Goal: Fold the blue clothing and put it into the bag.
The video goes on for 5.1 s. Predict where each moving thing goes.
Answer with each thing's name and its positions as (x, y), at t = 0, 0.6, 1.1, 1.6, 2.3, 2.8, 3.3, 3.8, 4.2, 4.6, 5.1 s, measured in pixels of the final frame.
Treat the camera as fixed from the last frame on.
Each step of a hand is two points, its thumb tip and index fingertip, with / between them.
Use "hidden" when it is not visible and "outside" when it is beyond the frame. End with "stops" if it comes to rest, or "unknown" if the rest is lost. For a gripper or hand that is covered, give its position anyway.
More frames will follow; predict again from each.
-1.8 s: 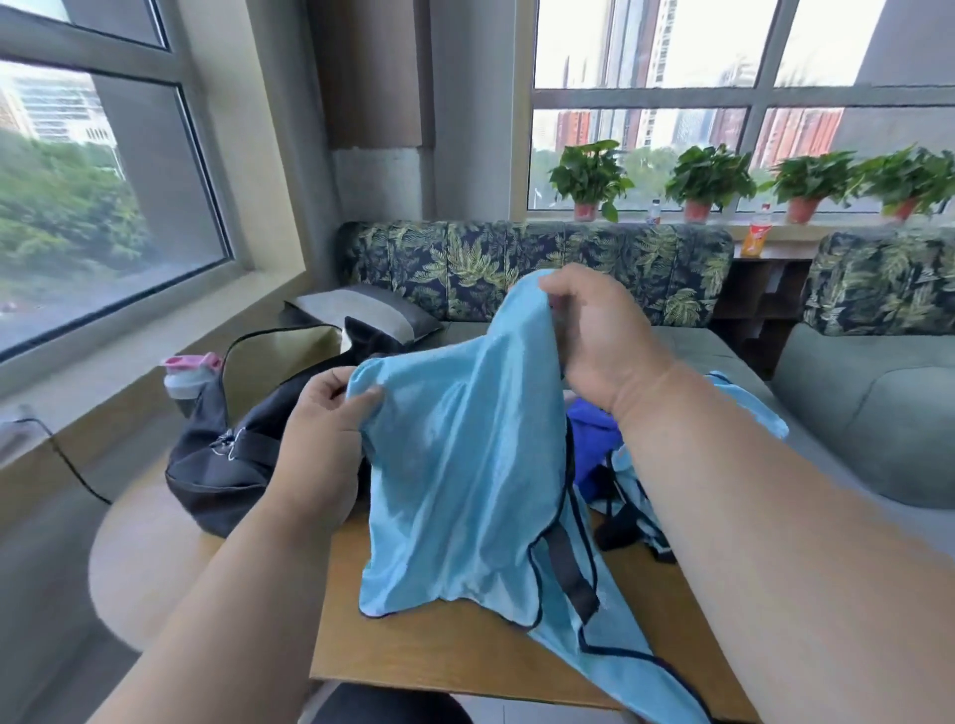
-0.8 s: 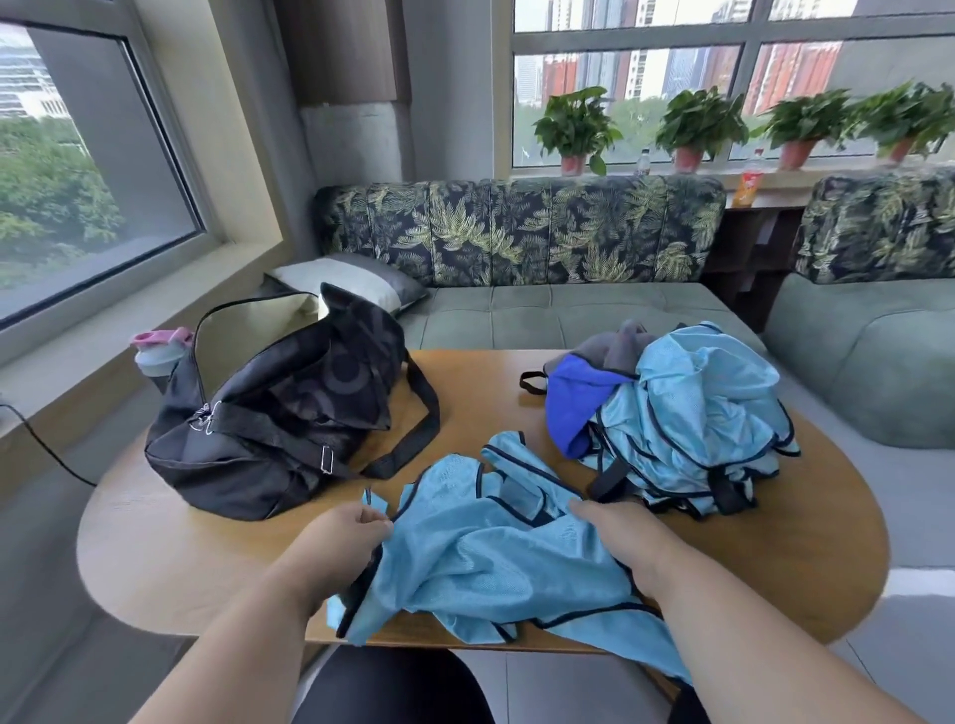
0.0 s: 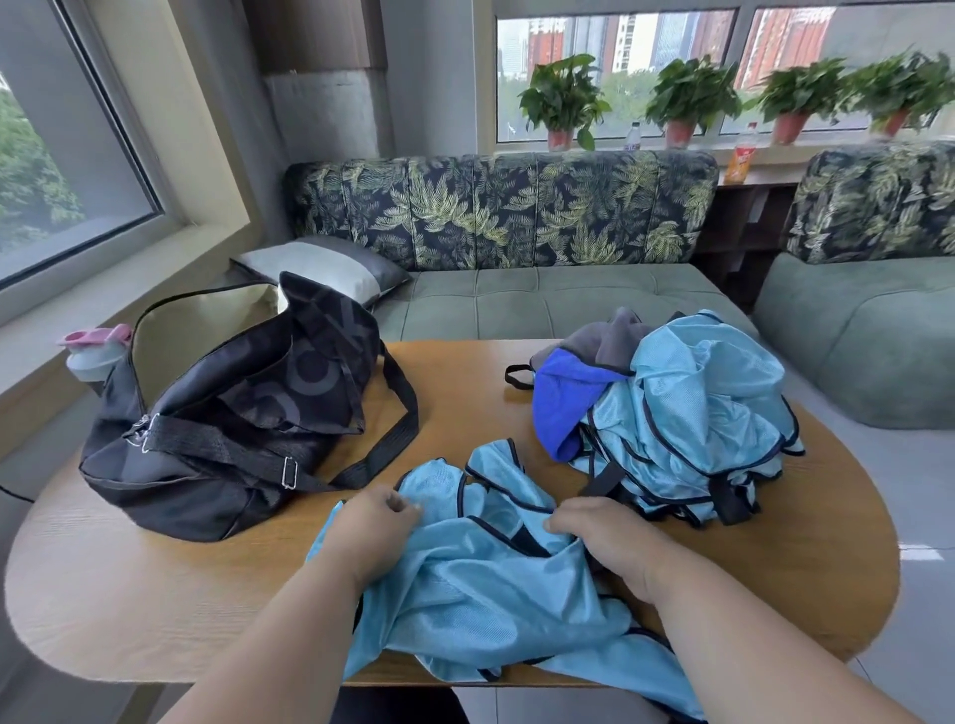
light blue sports bib with black trim: (480, 579) (481, 582) (458, 569) (470, 606) (461, 640) (460, 636) (461, 615) (471, 622) (477, 632) (475, 634) (453, 614)
left hand: (417, 505)/(406, 519) (423, 468)/(408, 493) (370, 459)/(398, 454) (416, 532)/(411, 502) (407, 480)/(427, 454) (436, 517)/(432, 477) (403, 451)/(397, 491) (442, 471)/(435, 501) (478, 510)/(472, 493) (439, 506)/(445, 492) (395, 439)/(408, 423)
right hand: (541, 527)/(564, 533) (494, 447)/(508, 455) (506, 442)/(505, 443) (516, 500)/(492, 445) (461, 522)/(496, 526) (487, 501)/(487, 512) (524, 462)/(523, 453) (503, 459)/(514, 451) (520, 464)/(484, 456) (514, 466)/(470, 440) (463, 528)/(446, 510)

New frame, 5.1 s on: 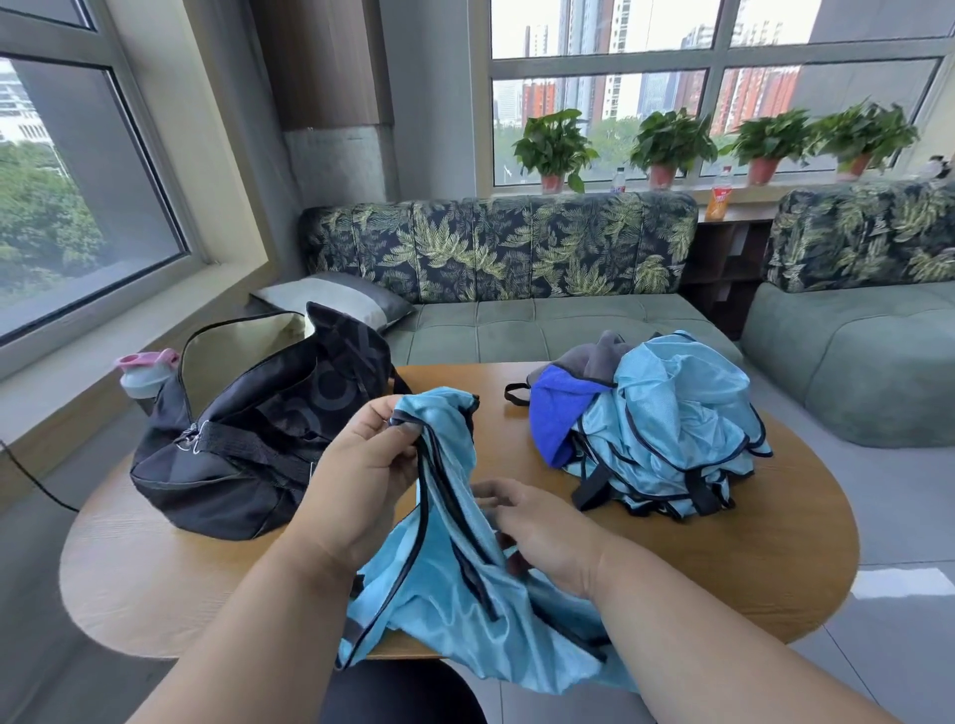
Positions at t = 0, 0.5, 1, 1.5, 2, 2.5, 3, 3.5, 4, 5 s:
light blue sports bib with black trim: (463, 575) (466, 542) (488, 477) (481, 348) (448, 449) (452, 492) (455, 521) (461, 470) (465, 382) (421, 419)
left hand: (414, 429)/(425, 415) (415, 385)/(428, 360) (384, 335)/(386, 321) (357, 140)/(362, 102) (393, 277)/(401, 260) (423, 367)/(417, 369) (451, 392)/(442, 405) (363, 320)/(371, 328) (204, 54)/(235, 80) (135, 88)/(175, 128)
right hand: (469, 509)/(454, 495) (456, 450)/(461, 454) (542, 347)/(551, 356) (546, 171)/(555, 191) (475, 426)/(468, 435) (477, 382)/(475, 398) (447, 413)/(463, 422) (541, 315)/(533, 332) (683, 86)/(647, 148) (646, 221)/(633, 203)

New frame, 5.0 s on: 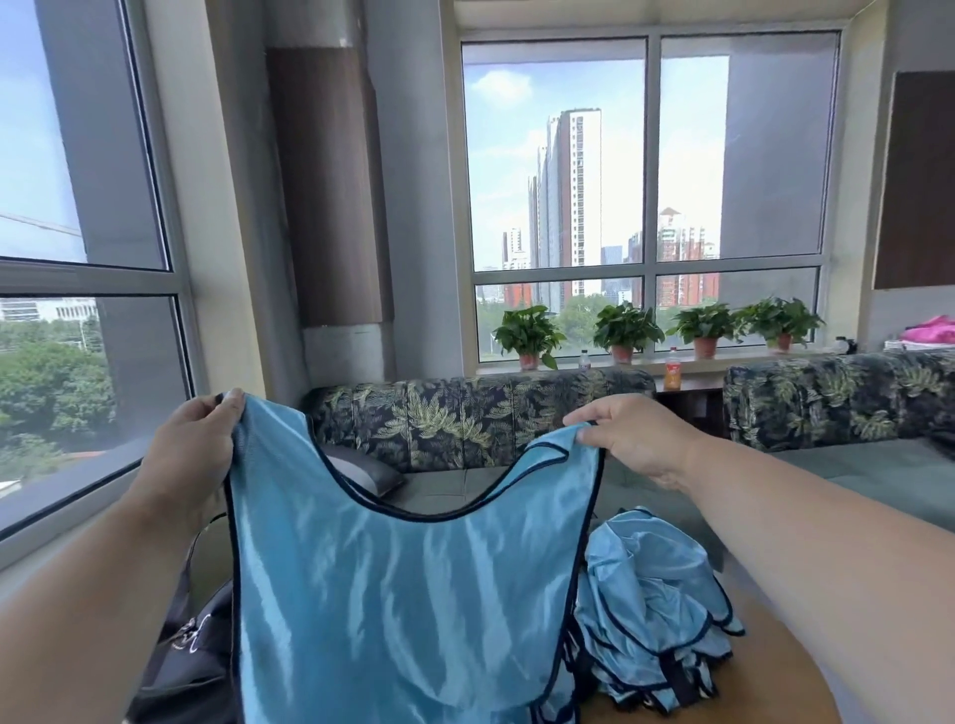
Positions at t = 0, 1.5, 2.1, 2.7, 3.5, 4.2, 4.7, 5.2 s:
light blue sports bib with black trim: (410, 612) (469, 633) (461, 632) (441, 639) (429, 555) (436, 604) (440, 584) (450, 592)
left hand: (241, 381)/(256, 396) (441, 442)/(446, 442) (437, 431)/(439, 446) (373, 401)/(397, 399) (230, 377)/(237, 361) (330, 402)/(347, 391) (415, 403)/(411, 360) (425, 420)/(431, 388)
right hand: (575, 443)/(564, 430) (502, 440)/(479, 415) (487, 419)/(483, 428) (513, 387)/(511, 400) (570, 314)/(571, 325) (494, 369)/(492, 374) (437, 379)/(437, 383) (437, 399)/(430, 408)

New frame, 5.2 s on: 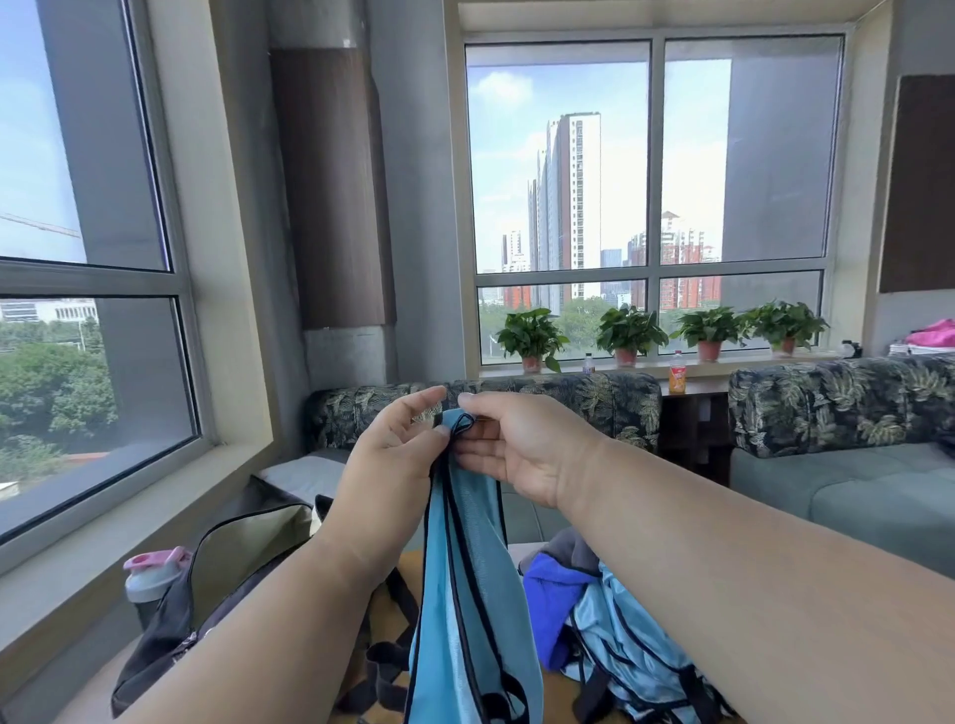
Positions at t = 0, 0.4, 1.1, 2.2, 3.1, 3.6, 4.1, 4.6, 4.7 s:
light blue sports bib with black trim: (472, 612) (475, 622) (439, 646) (420, 651) (462, 563) (475, 558) (485, 556) (475, 592) (465, 611)
left hand: (443, 428)/(449, 394) (445, 444)/(446, 406) (394, 425)/(401, 391) (336, 441)/(339, 412) (304, 358)/(311, 333) (306, 345)/(311, 321) (312, 341)/(320, 315) (333, 383)/(342, 356) (341, 389)/(350, 363)
right hand: (454, 406)/(448, 416) (454, 416)/(450, 434) (435, 546)/(429, 552) (490, 613)/(515, 616) (510, 458)/(538, 461) (516, 444)/(548, 450) (509, 450)/(513, 437) (478, 535)/(453, 526) (473, 564)/(446, 566)

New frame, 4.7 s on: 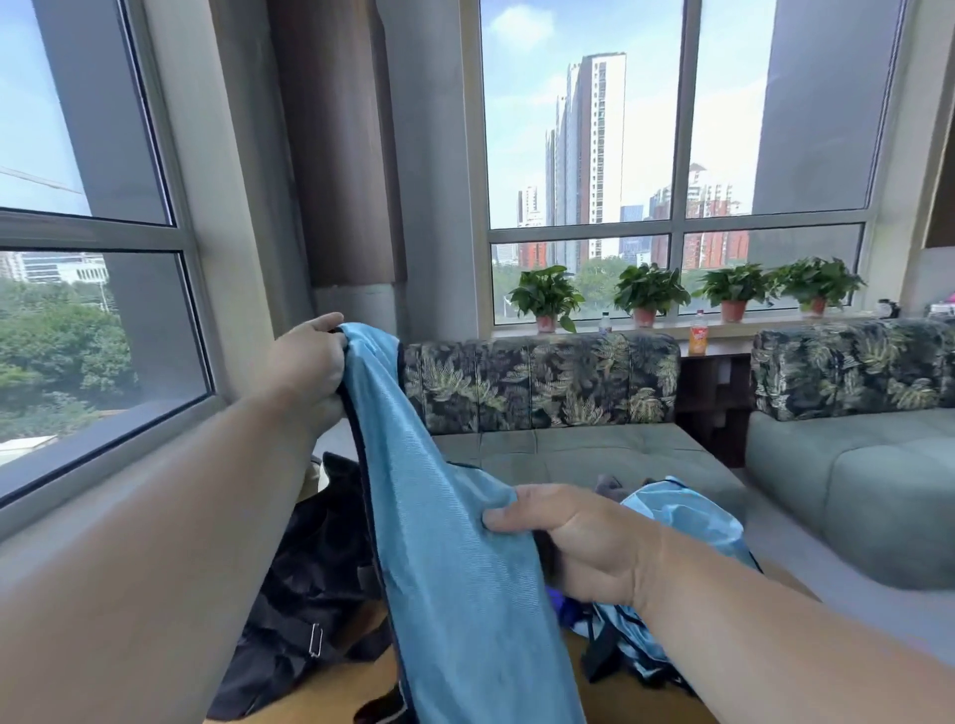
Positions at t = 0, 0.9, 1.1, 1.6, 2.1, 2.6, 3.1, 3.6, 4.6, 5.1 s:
light blue sports bib with black trim: (470, 575) (464, 602) (466, 600) (463, 621) (473, 660) (487, 677) (505, 679) (498, 674) (480, 664) (463, 591)
left hand: (339, 342)/(348, 314) (361, 558)/(449, 574) (348, 567)/(434, 562) (428, 590)/(454, 569) (413, 613)/(434, 589) (410, 647)/(354, 605) (412, 631)/(389, 685) (429, 631)/(461, 620) (408, 574)/(412, 530) (406, 501)/(392, 498)
right hand: (477, 529)/(449, 529) (472, 447)/(450, 456) (479, 439)/(455, 450) (478, 490)/(456, 517) (506, 568)/(484, 566) (516, 573)/(498, 562) (512, 571)/(492, 541) (520, 570)/(499, 537) (567, 550)/(539, 536) (533, 496)/(520, 507)

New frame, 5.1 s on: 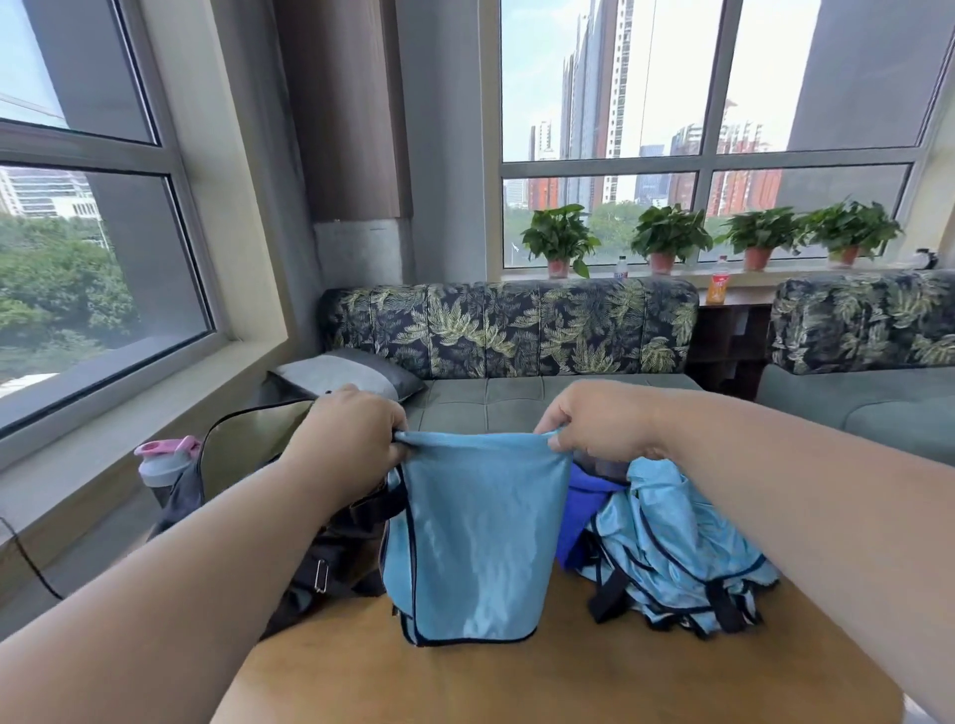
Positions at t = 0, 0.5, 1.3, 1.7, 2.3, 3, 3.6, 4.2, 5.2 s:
light blue sports bib with black trim: (475, 534) (452, 460) (462, 687) (456, 721) (469, 649) (469, 636) (493, 590) (474, 649) (470, 687)
left hand: (413, 441)/(399, 438) (368, 459)/(375, 438) outside outside (380, 609)/(373, 612) (425, 647)/(406, 599) (413, 638)/(391, 590) (403, 713)/(404, 611) (414, 639)/(404, 671)
right hand: (552, 440)/(537, 451) (539, 437)/(536, 449) outside outside (537, 573)/(526, 582) (510, 636)/(537, 656) (529, 537)/(528, 531) outside/(494, 723) (510, 647)/(508, 664)

